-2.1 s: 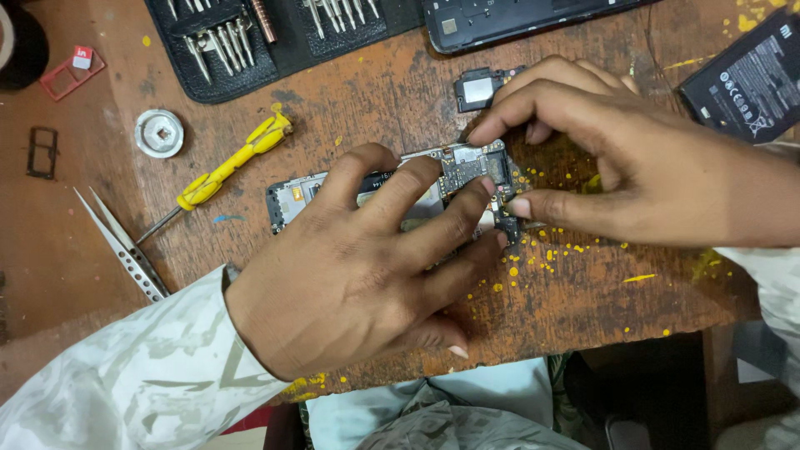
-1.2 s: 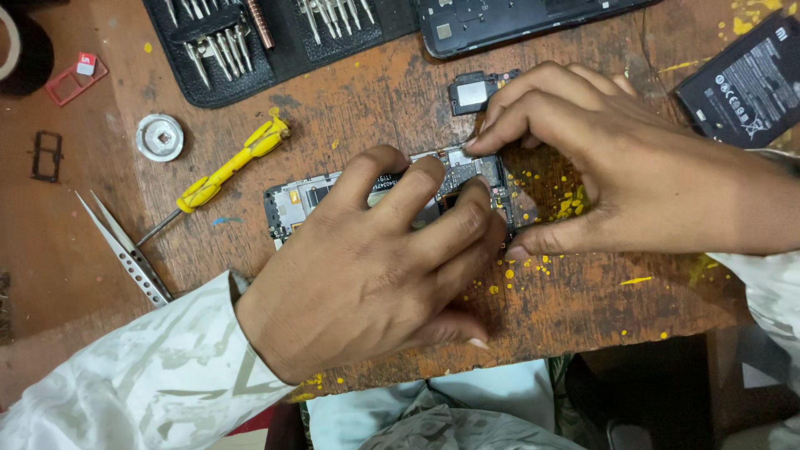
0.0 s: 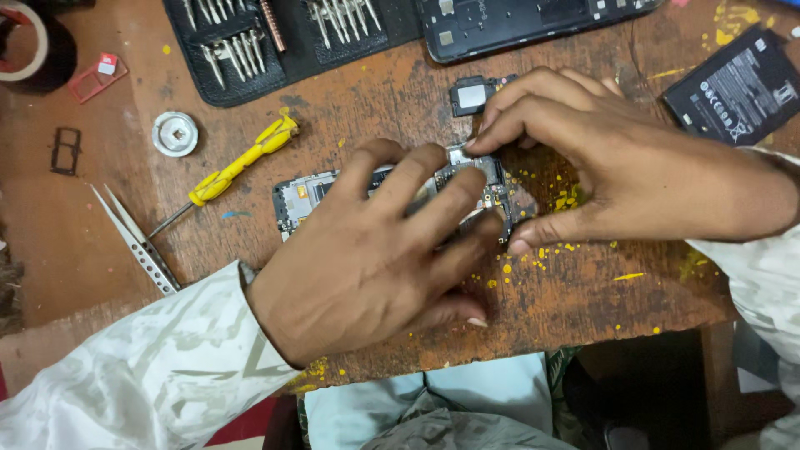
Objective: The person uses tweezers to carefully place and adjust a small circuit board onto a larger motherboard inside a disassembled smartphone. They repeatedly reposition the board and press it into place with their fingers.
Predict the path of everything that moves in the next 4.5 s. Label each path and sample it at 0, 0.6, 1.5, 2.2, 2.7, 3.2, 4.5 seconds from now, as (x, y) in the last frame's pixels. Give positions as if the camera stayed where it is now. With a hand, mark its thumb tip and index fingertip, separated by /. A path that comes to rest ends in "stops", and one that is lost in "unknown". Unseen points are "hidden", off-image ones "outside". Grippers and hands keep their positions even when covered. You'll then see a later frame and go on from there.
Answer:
disassembled smartphone body: (392, 206) (392, 205) (400, 220) (410, 214) (413, 214) (415, 213) (420, 206)
left hand: (480, 325)/(492, 222) (477, 334)/(490, 235) (397, 205)/(413, 155) (389, 214)/(428, 152) (399, 215)/(425, 157) (408, 223)/(416, 178) (220, 192)/(125, 112)
right hand: (523, 255)/(486, 149) (528, 239)/(484, 145) (483, 198)/(468, 111) (502, 250)/(476, 138) (497, 252)/(476, 139) (501, 246)/(475, 136) (523, 234)/(458, 129)

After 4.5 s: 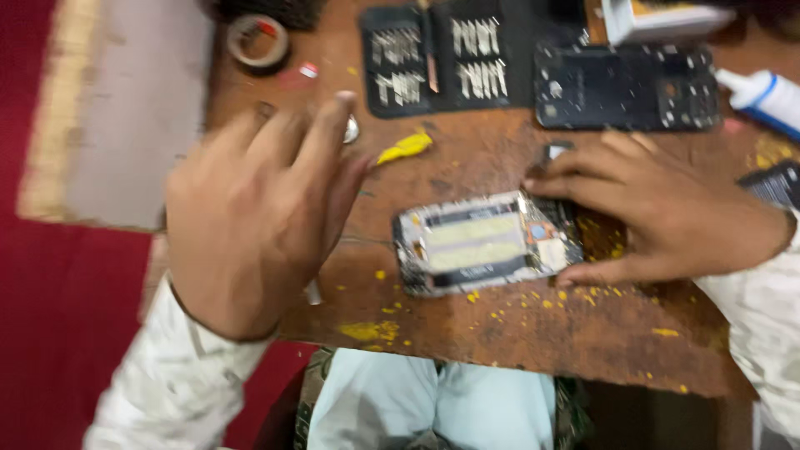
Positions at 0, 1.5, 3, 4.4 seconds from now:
disassembled smartphone body: (485, 243) (476, 273) (488, 280) (492, 283)
metal tweezers: (311, 290) (395, 200) (428, 225) (444, 261)
yellow screwdriver: (390, 154) (316, 274) (310, 130) (310, 130)
small circuit board: (548, 233) (531, 245) (543, 256) (544, 256)
left hand: (368, 180)/(340, 110) (365, 193)/(398, 180) (476, 239)/(483, 224) (486, 254)/(494, 239)
right hand: (571, 288)/(535, 188) (562, 288)/(514, 209) (573, 305)/(536, 210) (573, 306)/(535, 213)

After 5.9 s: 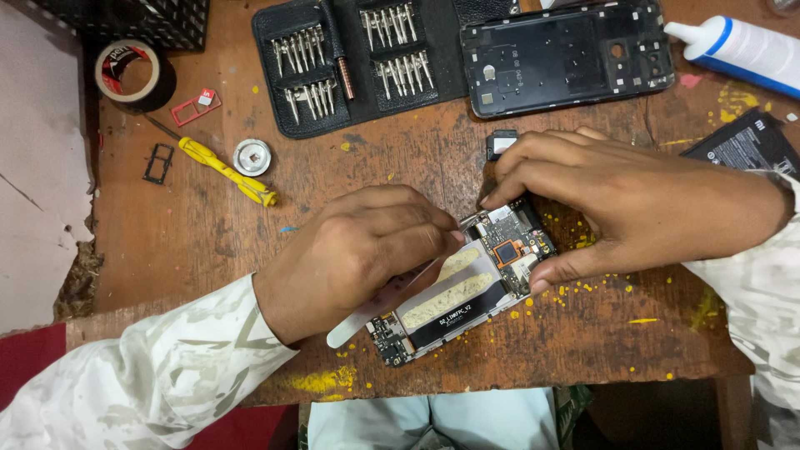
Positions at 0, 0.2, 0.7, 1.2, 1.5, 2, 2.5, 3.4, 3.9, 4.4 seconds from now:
metal tweezers: (395, 289) (395, 290) (398, 291) (399, 291) (400, 291) (398, 287) (399, 286) (416, 292) stops
left hand: (437, 270)/(444, 250) (429, 279)/(435, 255) (439, 268)/(439, 252) (440, 263)/(440, 249) (437, 270)/(440, 252) (428, 271)/(444, 243) (429, 273)/(452, 242) (429, 297)/(444, 270) (425, 291)/(445, 264) (420, 296)/(448, 261)
right hand: (540, 290)/(497, 202) (541, 289)/(499, 201) (545, 287)/(495, 214) (543, 289)/(496, 204) (542, 289)/(496, 207) (544, 287)/(493, 203) (545, 287)/(500, 202) (511, 238)/(502, 201) stops

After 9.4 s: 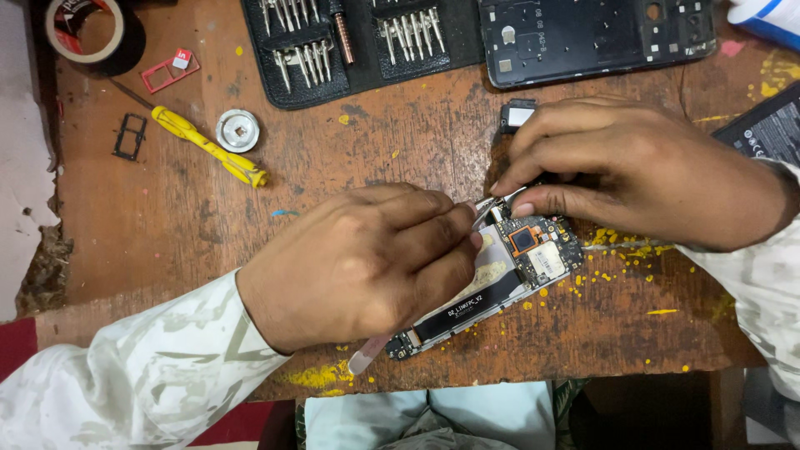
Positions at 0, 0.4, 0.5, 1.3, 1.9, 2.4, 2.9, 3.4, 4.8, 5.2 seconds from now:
left hand: (435, 289)/(461, 248) (431, 289)/(460, 246) (433, 289)/(460, 248) (443, 280)/(460, 245) (425, 293)/(447, 250) (415, 299)/(442, 248) (431, 291)/(450, 251) (425, 285)/(454, 237) (434, 284)/(455, 243) (431, 278)/(456, 240)

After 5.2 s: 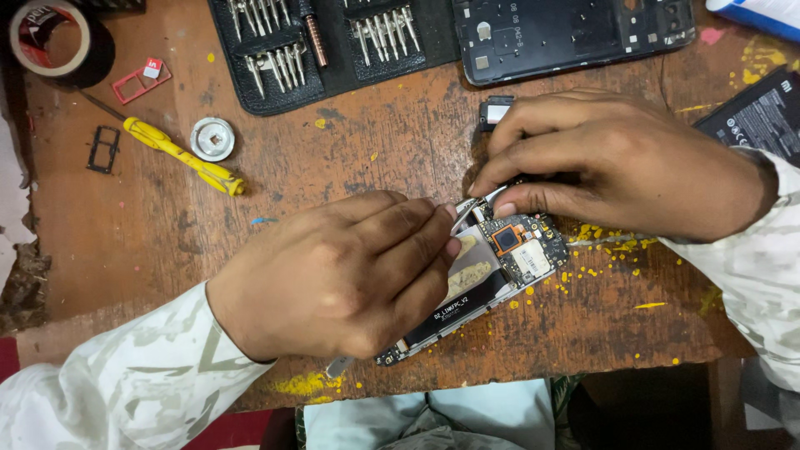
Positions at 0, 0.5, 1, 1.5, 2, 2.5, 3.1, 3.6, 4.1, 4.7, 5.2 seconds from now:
disassembled smartphone body: (468, 276) (468, 276) (469, 277) (467, 279) (469, 278) (472, 274) (477, 273) (495, 289) (497, 298) (501, 296) (491, 292)
metal tweezers: (405, 285) (403, 284) (404, 285) (402, 286) (404, 283) (406, 280) (409, 282) (397, 327) (379, 281) (329, 234) (318, 219)
small circuit board: (515, 239) (517, 240) (518, 240) (518, 241) (519, 242) (521, 238) (523, 232) (533, 232) (531, 232) (481, 229) (464, 232)
left hand: (414, 279)/(437, 241) (411, 279)/(433, 241) (411, 284)/(435, 242) (413, 282)/(442, 238) (420, 279)/(446, 240) (422, 279)/(441, 246) (417, 282)/(437, 247) (413, 319)/(441, 274) (425, 285)/(439, 255) (395, 256)/(394, 235) (389, 239)/(383, 223)
right hand: (509, 217)/(483, 191) (510, 219)/(491, 189) (514, 222)/(493, 192) (510, 222)/(491, 192) (507, 216)/(492, 190) (508, 210)/(494, 188) (565, 297)/(487, 183) (583, 273)/(485, 200) (582, 268)/(493, 191) (549, 281)/(497, 169) (464, 339)/(479, 172)

